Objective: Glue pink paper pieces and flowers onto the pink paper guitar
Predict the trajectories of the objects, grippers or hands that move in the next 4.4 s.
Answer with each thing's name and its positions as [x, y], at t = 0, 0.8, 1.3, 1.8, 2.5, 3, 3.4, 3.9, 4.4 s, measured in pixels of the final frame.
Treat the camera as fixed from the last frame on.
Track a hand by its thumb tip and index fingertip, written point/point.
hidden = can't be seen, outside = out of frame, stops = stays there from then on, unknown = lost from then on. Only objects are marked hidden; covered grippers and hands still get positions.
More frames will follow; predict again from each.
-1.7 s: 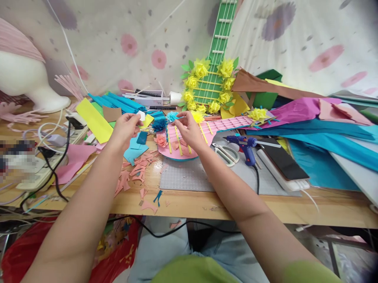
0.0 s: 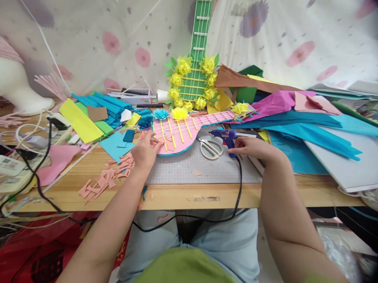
blue hot glue gun: [227, 136] [226, 135] [225, 126] [184, 138] [183, 139] [183, 138] [184, 136] [239, 127] [225, 133]
small pink paper strip: hidden [155, 145] [153, 141] [156, 141] [156, 141] [156, 141] [155, 141] [133, 131] [126, 140]
left hand: [161, 141]/[155, 134] [155, 148]/[156, 138] [157, 141]/[149, 134] [157, 142]/[142, 133] [157, 142]/[142, 134] [158, 142]/[144, 134] [158, 143]/[144, 133] [136, 132]/[129, 128] [129, 139]/[122, 134]
right hand: [226, 151]/[236, 151] [219, 139]/[225, 144] [216, 133]/[217, 135] [177, 145]/[177, 141] [176, 146]/[176, 140] [176, 145]/[175, 140] [177, 143]/[176, 138] [226, 131]/[228, 137] [218, 136]/[221, 138]

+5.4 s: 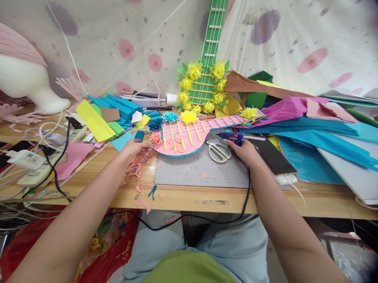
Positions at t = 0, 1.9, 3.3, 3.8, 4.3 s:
left hand: [154, 146]/[145, 140] [155, 144]/[142, 133] [154, 144]/[143, 132] [141, 131]/[127, 122] [123, 118]/[107, 110]

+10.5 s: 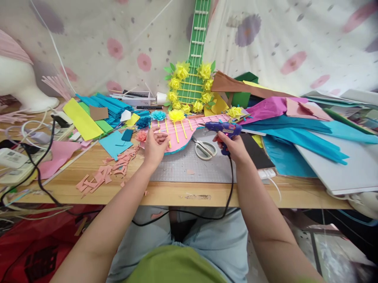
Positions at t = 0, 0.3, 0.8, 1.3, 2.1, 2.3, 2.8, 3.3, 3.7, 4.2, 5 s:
blue hot glue gun: [226, 129] [196, 137] [192, 142] [191, 142] [191, 141] [194, 139] [217, 130] [223, 129] stops
small pink paper strip: [167, 136] [168, 139] [167, 142] [167, 142] [167, 141] [166, 141] [145, 135] [130, 141] [137, 144] stops
left hand: [171, 139]/[160, 130] [168, 140]/[155, 132] [166, 143]/[153, 135] [166, 143]/[153, 135] [167, 143]/[155, 135] [166, 143]/[155, 135] [144, 137]/[127, 133] [130, 141]/[116, 134] [138, 146]/[125, 139] [141, 144]/[128, 138] unknown
right hand: [218, 132]/[216, 141] [189, 141]/[194, 148] [186, 146]/[191, 152] [185, 146]/[189, 150] [185, 146]/[189, 150] [186, 144]/[191, 150] [208, 132]/[208, 140] [214, 129]/[213, 138] stops

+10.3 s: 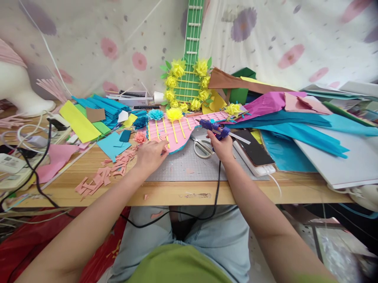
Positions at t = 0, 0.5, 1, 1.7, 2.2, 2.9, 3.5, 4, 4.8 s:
blue hot glue gun: [216, 129] [215, 129] [213, 130] [183, 125] [186, 121] [191, 138] stops
small pink paper strip: [165, 142] [161, 137] [163, 135] [165, 135] [156, 132] [164, 139] [164, 141] stops
left hand: [164, 151]/[168, 145] [159, 137]/[157, 129] [162, 136]/[157, 128] [165, 137]/[161, 131] [157, 131]/[149, 128] [162, 140]/[153, 138] [162, 142]/[153, 140] stops
right hand: [208, 131]/[208, 137] [208, 131]/[208, 137] [206, 132]/[207, 137] [172, 126]/[178, 127] [174, 125]/[179, 125] [185, 143]/[191, 149] [184, 145]/[192, 150] stops

